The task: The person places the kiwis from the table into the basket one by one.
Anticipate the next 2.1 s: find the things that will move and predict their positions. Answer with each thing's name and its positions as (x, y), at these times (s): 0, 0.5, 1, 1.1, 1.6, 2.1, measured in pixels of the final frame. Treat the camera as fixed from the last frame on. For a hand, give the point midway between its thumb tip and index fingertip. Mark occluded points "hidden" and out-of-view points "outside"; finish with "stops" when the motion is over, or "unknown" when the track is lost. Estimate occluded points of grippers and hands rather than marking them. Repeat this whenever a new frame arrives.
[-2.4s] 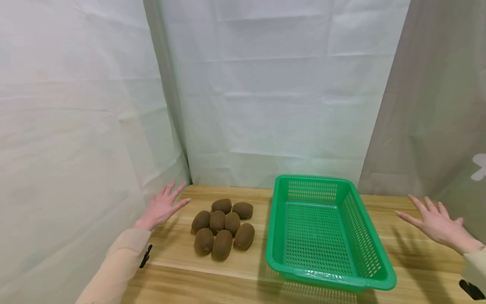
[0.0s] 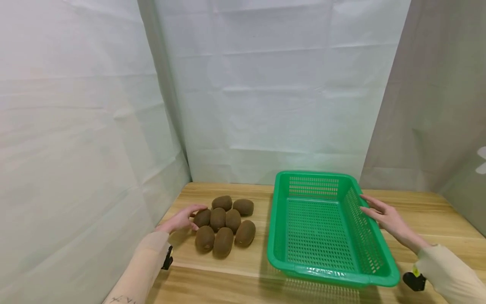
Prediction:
brown kiwi: (202, 219) (202, 219) (194, 212) (194, 211) (200, 204) (216, 199)
left hand: (194, 219) (193, 219) (186, 213) (185, 211) (193, 203) (208, 198)

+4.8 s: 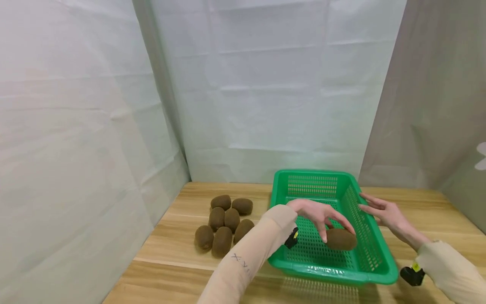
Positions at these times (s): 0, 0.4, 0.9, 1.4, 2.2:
brown kiwi: (340, 240) (345, 252) (345, 259) (346, 260) (344, 264)
left hand: (334, 239) (337, 251) (338, 258) (340, 258) (334, 230)

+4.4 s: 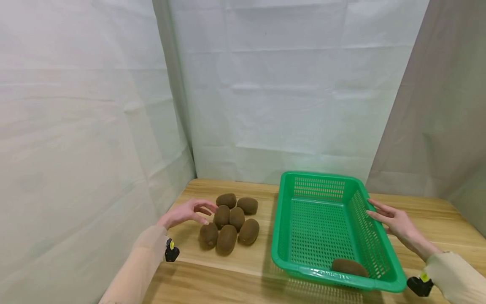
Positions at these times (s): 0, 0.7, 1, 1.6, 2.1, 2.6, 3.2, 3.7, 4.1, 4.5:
brown kiwi: (209, 236) (209, 236) (208, 235) (206, 236) (199, 237) (203, 227) (220, 215) (239, 208) (254, 205) (273, 203)
left hand: (203, 216) (197, 228) (197, 229) (195, 233) (188, 232) (192, 223) (208, 212) (228, 204) (244, 199) (263, 198)

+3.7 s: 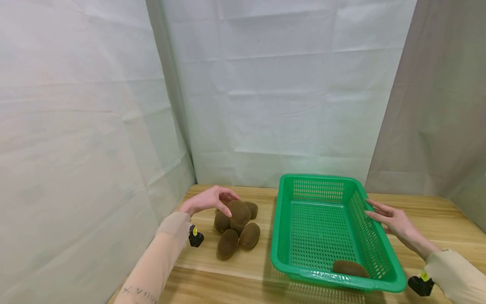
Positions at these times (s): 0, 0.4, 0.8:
brown kiwi: (238, 212) (253, 209) (272, 206)
left hand: (227, 208) (244, 203) (262, 202)

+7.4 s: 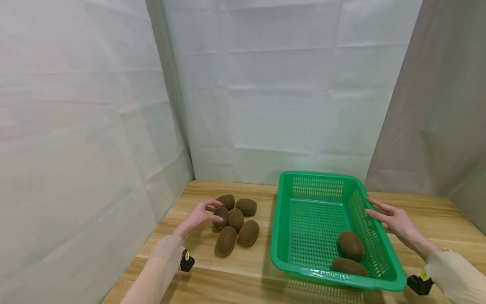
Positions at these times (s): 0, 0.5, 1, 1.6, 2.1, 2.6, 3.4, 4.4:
brown kiwi: (220, 218) (220, 218) (220, 218) (220, 218) (215, 216) (216, 209) (234, 195) (277, 185)
left hand: (214, 213) (210, 216) (213, 216) (213, 217) (208, 214) (208, 207) (226, 193) (269, 183)

